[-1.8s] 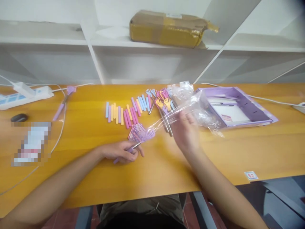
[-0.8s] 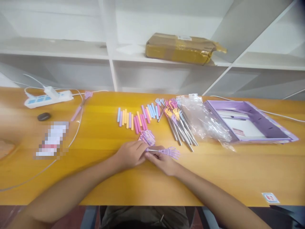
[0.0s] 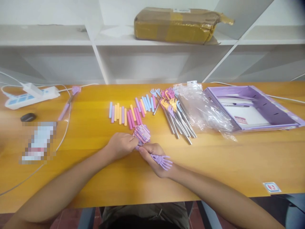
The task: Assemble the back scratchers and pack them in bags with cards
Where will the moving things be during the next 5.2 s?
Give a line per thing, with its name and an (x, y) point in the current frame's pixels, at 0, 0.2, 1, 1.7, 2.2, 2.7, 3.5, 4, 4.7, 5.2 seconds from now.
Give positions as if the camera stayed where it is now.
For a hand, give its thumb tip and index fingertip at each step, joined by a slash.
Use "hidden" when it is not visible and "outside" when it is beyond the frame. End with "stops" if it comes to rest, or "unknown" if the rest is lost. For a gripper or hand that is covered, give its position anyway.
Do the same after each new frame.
purple-claw metal back scratcher: (156, 158) (156, 157) (213, 112) (182, 119) (181, 125) stops
purple handle grip: (137, 147) (137, 145) (100, 106) (103, 114) stops
purple-claw metal back scratcher: (72, 97) (72, 97) (72, 97) (72, 97) (70, 98) (118, 102) (134, 150) (134, 152) stops
purple handle grip: (63, 112) (63, 112) (63, 112) (63, 112) (82, 116) (105, 122) (106, 174) (108, 181) (105, 175) (104, 176)
clear plastic bag: (69, 103) (69, 103) (69, 103) (69, 103) (68, 100) (114, 109) (128, 155) (128, 158) stops
small pink card: (76, 90) (76, 90) (76, 90) (76, 90) (75, 90) (125, 92) (145, 135) (150, 130) (155, 132) (154, 133)
left hand: (133, 139)/(130, 147) (130, 136)/(128, 144) (105, 115)/(101, 106) (93, 109)/(96, 108) (71, 104)/(60, 107) (109, 120)/(107, 113) (143, 158)/(151, 145) (139, 160)/(150, 138) (138, 162)/(151, 143) (136, 162)/(149, 148)
right hand: (139, 148)/(150, 158) (140, 147)/(151, 157) (211, 102)/(204, 110) (178, 118)/(181, 115) (182, 115)/(181, 115) (171, 121)/(171, 112) (150, 142)/(146, 140) (151, 134)/(152, 127) (164, 130)/(163, 132) (160, 129)/(159, 132)

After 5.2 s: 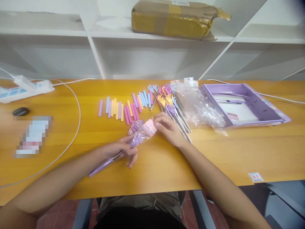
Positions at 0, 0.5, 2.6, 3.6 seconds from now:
purple-claw metal back scratcher: (129, 146) (129, 156) (147, 136) (156, 156)
purple handle grip: (100, 168) (98, 170) (119, 162) hidden
clear plastic bag: (123, 151) (126, 157) (191, 92) (199, 102)
small pink card: (150, 128) hidden (143, 132) (143, 132)
left hand: (132, 155)/(144, 142) (133, 166)/(145, 158) (138, 149)/(146, 148) (132, 147)/(129, 149)

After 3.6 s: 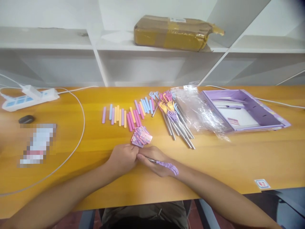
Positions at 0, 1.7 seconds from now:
purple-claw metal back scratcher: (161, 163) (186, 112)
left hand: (136, 154)/(133, 156) (103, 118)/(100, 108)
right hand: (138, 157)/(143, 164) (180, 111)/(187, 116)

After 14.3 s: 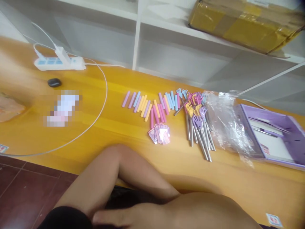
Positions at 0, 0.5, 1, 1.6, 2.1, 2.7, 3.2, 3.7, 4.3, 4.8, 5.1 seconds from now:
purple-claw metal back scratcher: (205, 122) (205, 122) (205, 122) (205, 122) (208, 126) (206, 136) (197, 137) (197, 137) (195, 136) (187, 132) (185, 132)
purple handle grip: (126, 99) (126, 99) (126, 99) (126, 99) (125, 96) (156, 135) (156, 136) (152, 133) (152, 135) (151, 133) (150, 133)
right hand: outside (223, 110)/(223, 110) (228, 123)/(230, 123) (203, 126)/(205, 130) (206, 127)/(208, 131) (221, 128)/(206, 135) (204, 130)/(194, 137) (200, 132)/(190, 137) (195, 131)/(187, 139) (214, 121)/(205, 127) (208, 122)/(201, 131)

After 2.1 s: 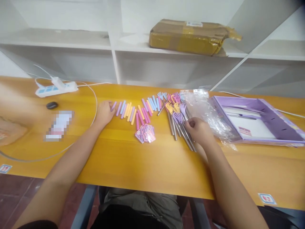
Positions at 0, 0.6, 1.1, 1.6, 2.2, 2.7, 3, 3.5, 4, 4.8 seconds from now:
purple-claw metal back scratcher: (187, 121) (176, 127) (171, 131) (170, 130) (169, 130) (168, 129) (166, 129) (164, 131) (160, 134) (164, 125)
purple handle grip: (113, 107) (141, 135) (140, 136) (137, 134) (137, 136) (136, 134) (135, 135) (133, 135) (133, 137) (136, 124)
left hand: (114, 109)/(112, 104) (143, 139)/(144, 137) (140, 137)/(145, 135) (140, 135)/(143, 133) (140, 137)/(145, 133) (141, 136)/(142, 132) (140, 135)/(141, 133) (139, 136)/(139, 134) (139, 138)/(139, 136) (133, 126)/(132, 122)
right hand: (185, 122)/(188, 125) (182, 119)/(176, 127) (173, 123)/(169, 131) (170, 125)/(165, 132) (167, 125)/(164, 133) (183, 115)/(180, 121) (178, 116)/(178, 125) (176, 120)/(177, 129) (172, 123)/(172, 132) (170, 126)/(169, 125)

